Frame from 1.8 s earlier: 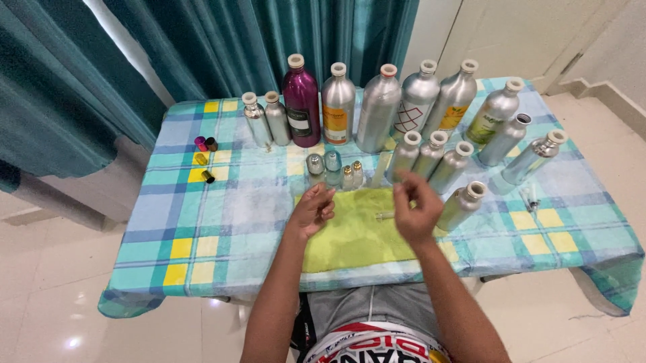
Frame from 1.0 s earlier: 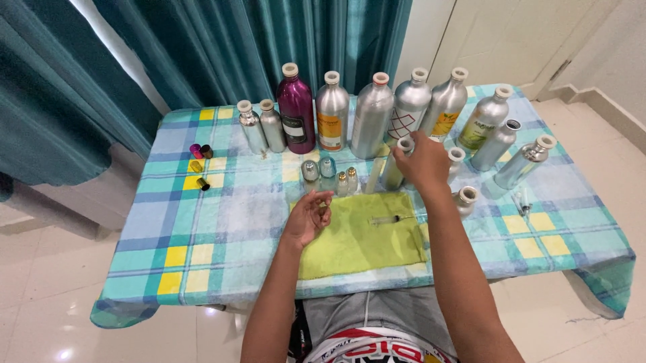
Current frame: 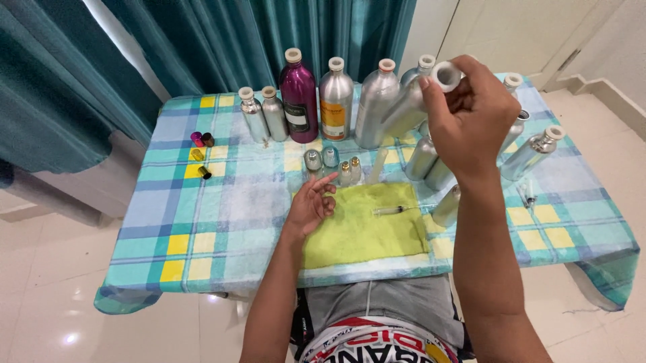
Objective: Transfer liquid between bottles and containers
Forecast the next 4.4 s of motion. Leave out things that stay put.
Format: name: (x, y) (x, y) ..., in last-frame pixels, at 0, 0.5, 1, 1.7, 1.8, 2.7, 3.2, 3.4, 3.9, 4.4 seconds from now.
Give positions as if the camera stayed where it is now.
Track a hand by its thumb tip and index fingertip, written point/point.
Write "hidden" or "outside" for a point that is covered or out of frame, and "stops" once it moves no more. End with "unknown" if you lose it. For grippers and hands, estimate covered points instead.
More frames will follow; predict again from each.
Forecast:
small plain aluminium bottle: (411, 107) (354, 204) (345, 211) (347, 214) (347, 214) (345, 211) stops
white plastic bottle stopper: (446, 75) (361, 176) (348, 187) (351, 196) (351, 197) (347, 191) stops
left hand: (314, 176)/(336, 174) (313, 177)/(335, 172) (318, 169)/(350, 167) (328, 171)/(350, 163) (328, 172)/(347, 163) (324, 167)/(348, 172) (325, 170)/(346, 176) (320, 171)/(340, 177) (320, 173)/(340, 180) (322, 173)/(338, 182)
right hand: (423, 77)/(440, 76) (356, 187)/(358, 167) (342, 195)/(348, 183) (331, 204)/(355, 192) (334, 201)/(355, 192) (341, 201)/(336, 185) (341, 198)/(335, 174) (341, 198)/(330, 173) (345, 200)/(333, 168) (337, 202)/(327, 176)

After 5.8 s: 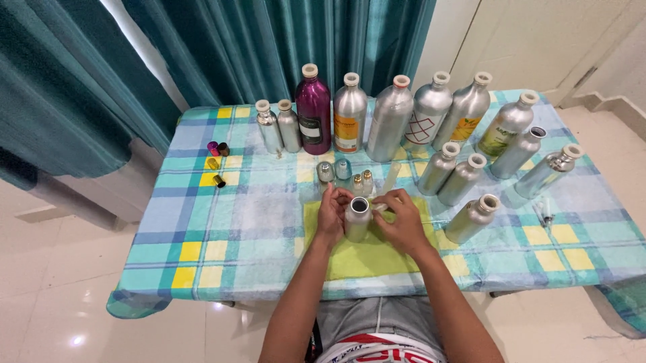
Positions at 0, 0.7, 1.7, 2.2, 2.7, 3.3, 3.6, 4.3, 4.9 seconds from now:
clear plastic syringe: hidden hidden hidden (381, 173) (359, 199) (359, 203) (358, 202) (365, 192) (365, 194)
left hand: (329, 183)/(351, 195) (324, 183)/(347, 194) (333, 183)/(354, 199) (332, 187)/(355, 196) (335, 185)/(363, 194) (342, 181)/(363, 194) (343, 182)/(365, 197) (342, 181)/(364, 203) (341, 184)/(363, 203)
right hand: (375, 213)/(373, 201) (390, 235)/(381, 224) (453, 179)/(447, 179) (397, 158)/(390, 157) (359, 191)/(359, 185) (362, 204)/(365, 198) (359, 201)/(366, 198) (372, 189)/(384, 181) (374, 186)/(389, 182)

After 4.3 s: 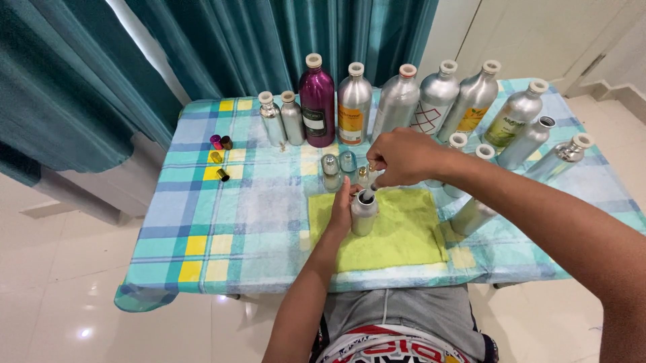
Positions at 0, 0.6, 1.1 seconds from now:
right hand: (378, 182)/(390, 174) (380, 179)/(396, 174) (389, 192)/(386, 188)

